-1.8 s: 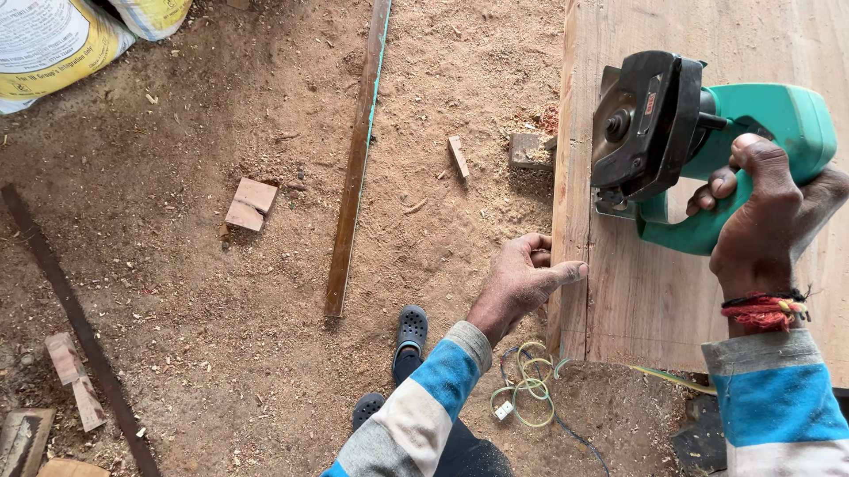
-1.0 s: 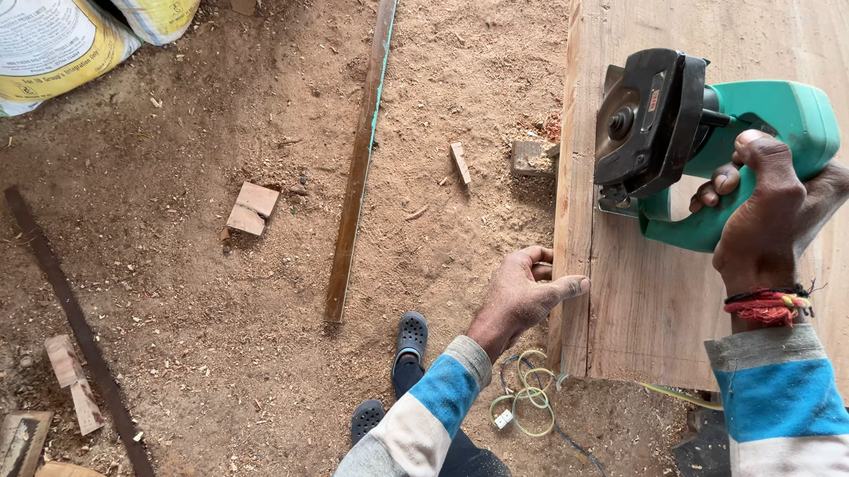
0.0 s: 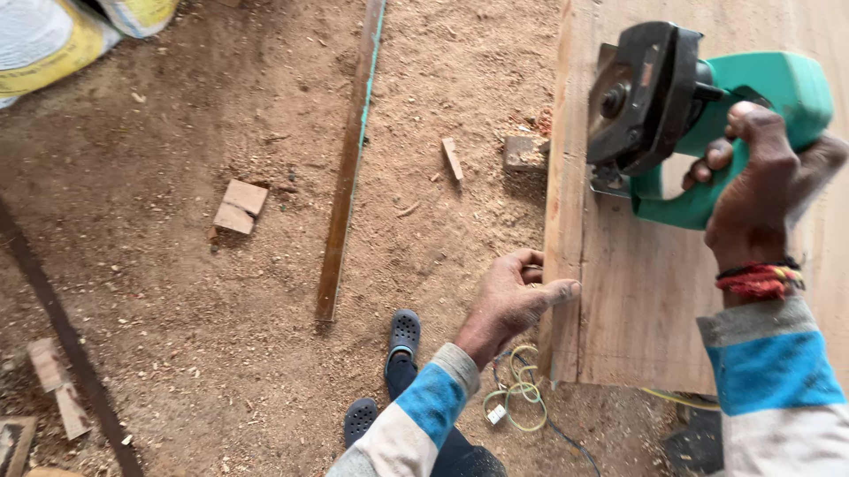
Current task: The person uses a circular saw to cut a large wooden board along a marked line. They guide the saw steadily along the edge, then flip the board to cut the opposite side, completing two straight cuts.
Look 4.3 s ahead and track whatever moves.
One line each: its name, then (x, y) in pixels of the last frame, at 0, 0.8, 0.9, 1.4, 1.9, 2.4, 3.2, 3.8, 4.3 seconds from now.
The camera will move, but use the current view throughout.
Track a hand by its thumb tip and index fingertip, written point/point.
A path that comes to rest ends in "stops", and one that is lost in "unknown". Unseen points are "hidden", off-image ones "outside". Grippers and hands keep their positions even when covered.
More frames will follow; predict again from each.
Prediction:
green and black circular saw: (698, 114) (697, 103) (697, 102) (699, 91) (700, 85) (701, 84) (699, 78) (692, 83) (693, 89)
left hand: (574, 286)/(564, 266) (575, 295)/(565, 271) (573, 296)/(563, 274) (575, 296)/(564, 278) (573, 304)/(559, 280) (580, 271)/(559, 258) (588, 218)/(568, 205) (578, 234)/(558, 218) (579, 194)/(561, 180)
right hand: (743, 111)/(739, 129) (746, 103)/(734, 122) (744, 103)/(735, 123) (743, 93)/(744, 105) (745, 90)/(746, 100) (746, 86)/(745, 99) (744, 79)/(747, 91) (733, 83)/(728, 102) (732, 97)/(734, 104)

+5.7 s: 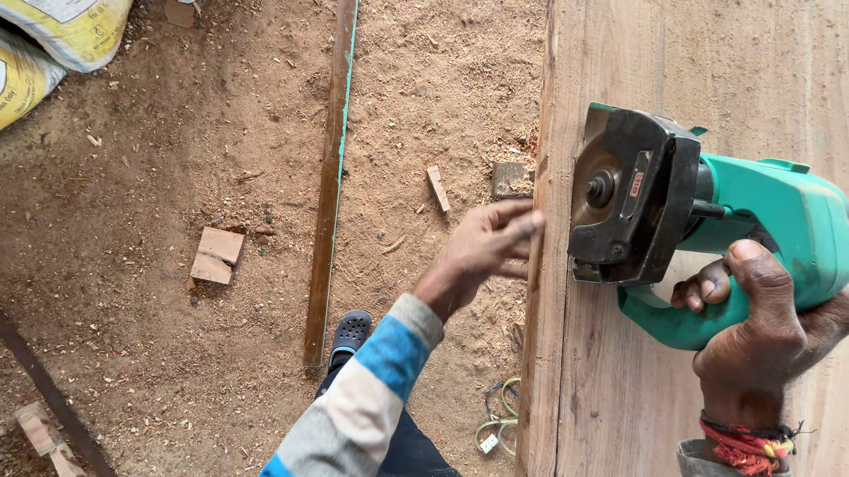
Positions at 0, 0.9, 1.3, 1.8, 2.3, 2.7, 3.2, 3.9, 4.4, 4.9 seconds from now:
green and black circular saw: (698, 221) (693, 204) (698, 201) (701, 190) (704, 177) (705, 165) (705, 154) (712, 135) (713, 122) (714, 109)
left hand: (542, 220)/(547, 209) (540, 201)/(547, 198) (543, 207)/(547, 205) (544, 210)/(548, 205) (546, 211)/(549, 207) (546, 213)/(550, 208) (545, 216)/(548, 212) (551, 216)/(551, 214) (557, 186)/(560, 177) (558, 189)/(557, 180)
right hand: (743, 252)/(782, 233) (738, 228)/(768, 216) (741, 222)/(745, 228) (743, 214)/(732, 232) (750, 191)/(785, 179) (754, 184)/(750, 203) (754, 168)/(743, 186) (763, 145)/(769, 154) (758, 134)/(748, 155) (766, 116)/(784, 117)

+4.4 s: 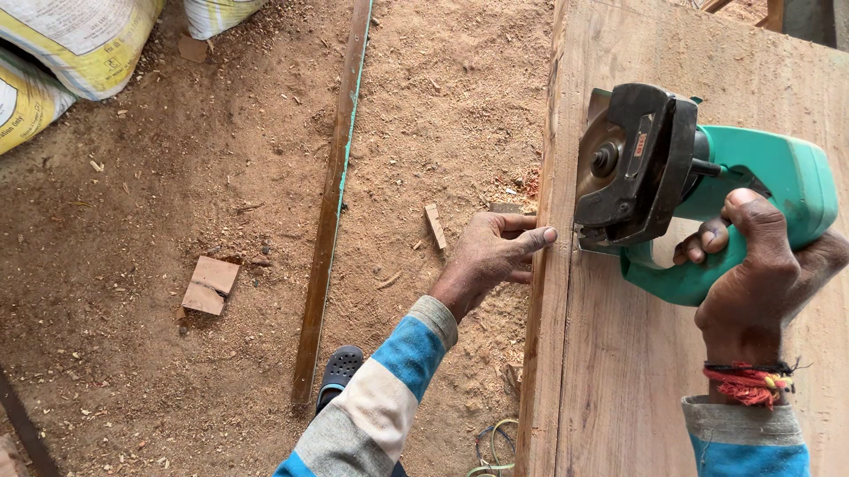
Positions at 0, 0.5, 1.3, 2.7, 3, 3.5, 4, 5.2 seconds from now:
green and black circular saw: (695, 186) (695, 173) (701, 149) (707, 112) (708, 105) (710, 92) (713, 77) (727, 34)
left hand: (551, 233)/(554, 225) (552, 237)/(551, 227) (553, 236)/(550, 228) (572, 220)/(559, 212) (572, 218)/(558, 209) (573, 217)/(562, 208) (574, 217)/(562, 208) (579, 223)/(559, 211)
right hand: (736, 199)/(728, 217) (742, 183)/(759, 184) (743, 162)/(756, 166) (751, 115)/(739, 132) (749, 108)/(745, 123) (752, 94)/(746, 110) (753, 78)/(746, 93) (768, 30)/(759, 47)

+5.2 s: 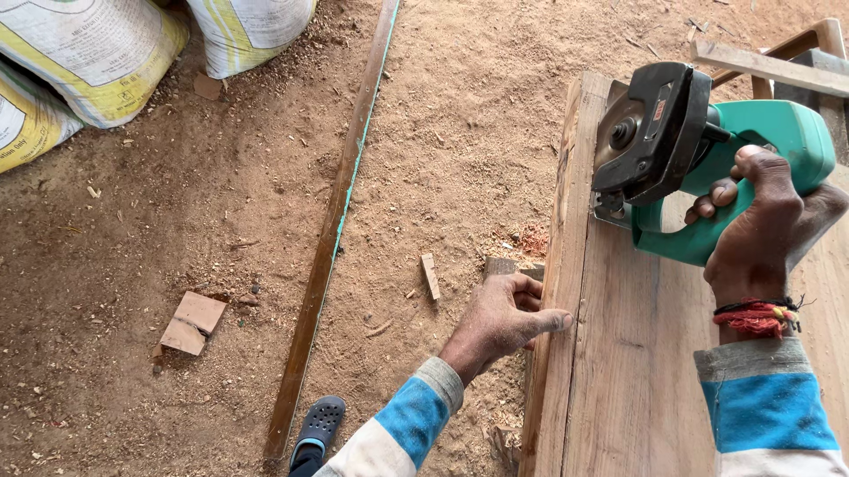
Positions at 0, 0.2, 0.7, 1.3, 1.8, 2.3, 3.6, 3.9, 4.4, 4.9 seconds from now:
green and black circular saw: (706, 156) (707, 152) (709, 135) (713, 124) (714, 116) (721, 102) (717, 61) (717, 56) (771, 104) (708, 333)
left hand: (567, 319)/(548, 301) (568, 319)/(547, 302) (570, 320)/(550, 302) (571, 327)/(552, 307) (570, 327)/(550, 308) (572, 328)/(551, 310) (571, 333)/(551, 313) (562, 328)/(548, 318) (570, 309)/(555, 272) (470, 279)/(466, 281)
right hand: (744, 158)/(737, 172) (747, 153)/(744, 162) (753, 139)/(763, 139) (755, 122)/(754, 126) (755, 111)/(757, 119) (763, 101)/(770, 105) (766, 46)/(759, 49) (762, 45)/(756, 42) (777, 124)/(769, 121) (699, 402)/(683, 386)

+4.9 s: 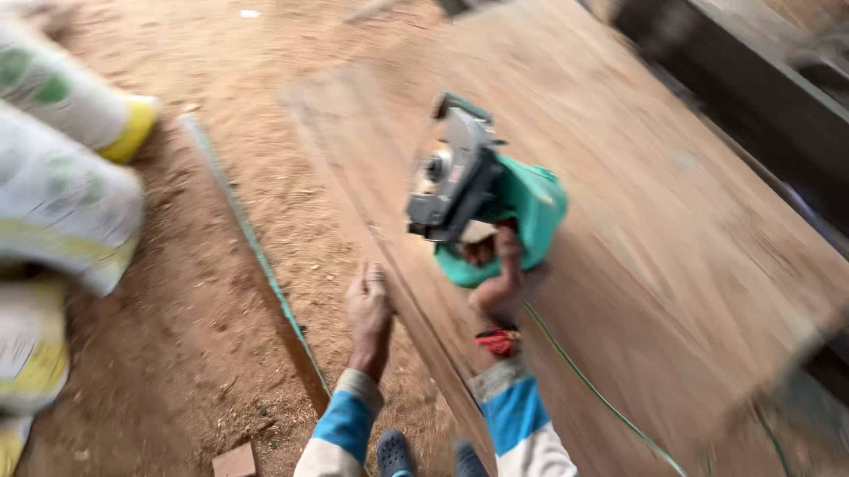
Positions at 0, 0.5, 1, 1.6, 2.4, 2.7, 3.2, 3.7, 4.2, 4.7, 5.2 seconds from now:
green and black circular saw: (483, 193) (640, 191) (617, 179) (641, 222) outside outside outside outside outside outside outside
left hand: (374, 269)/(379, 273) (512, 311)/(482, 268) (526, 321)/(500, 281) (510, 325)/(497, 276) (459, 409)/(500, 329) (450, 412)/(508, 426) (451, 415)/(503, 439) outside/(503, 442) unknown
right hand: (503, 230)/(498, 229) (718, 213)/(696, 218) (673, 217)/(673, 221) (676, 269)/(683, 263) outside outside outside outside outside outside outside

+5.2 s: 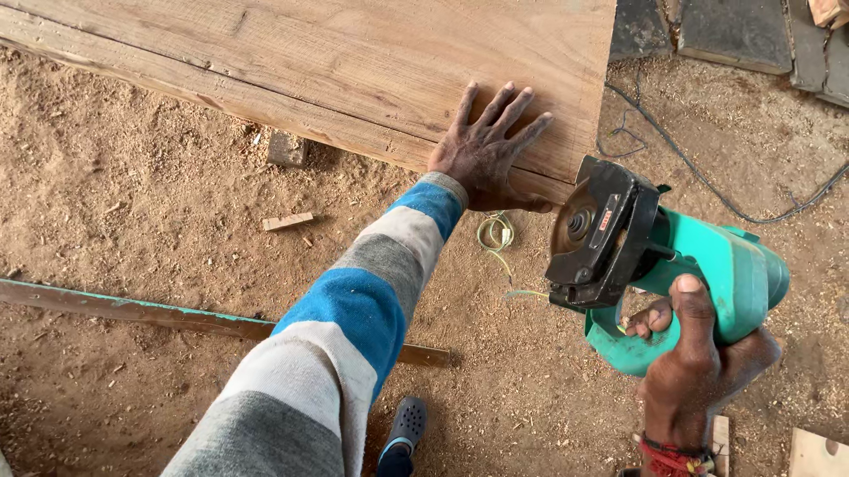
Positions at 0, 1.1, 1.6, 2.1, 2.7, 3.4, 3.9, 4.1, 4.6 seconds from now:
green and black circular saw: (658, 262) (663, 228) (666, 217) (663, 197) (658, 162) (659, 132) (663, 108) (662, 101) (664, 77)
left hand: (547, 214)/(548, 115) (547, 209)/(549, 110) (544, 209)/(548, 109) (543, 205)/(544, 105) (540, 203)/(538, 101) (539, 201)/(537, 95) (540, 197)/(537, 90) stops
right hand: (688, 276)/(676, 280) (702, 241)/(694, 259) (709, 220)/(700, 240) (703, 198)/(691, 218) (697, 163)/(687, 182) (700, 124)/(696, 145) (704, 100)/(698, 124) (703, 92)/(696, 116) (704, 62)/(696, 87)

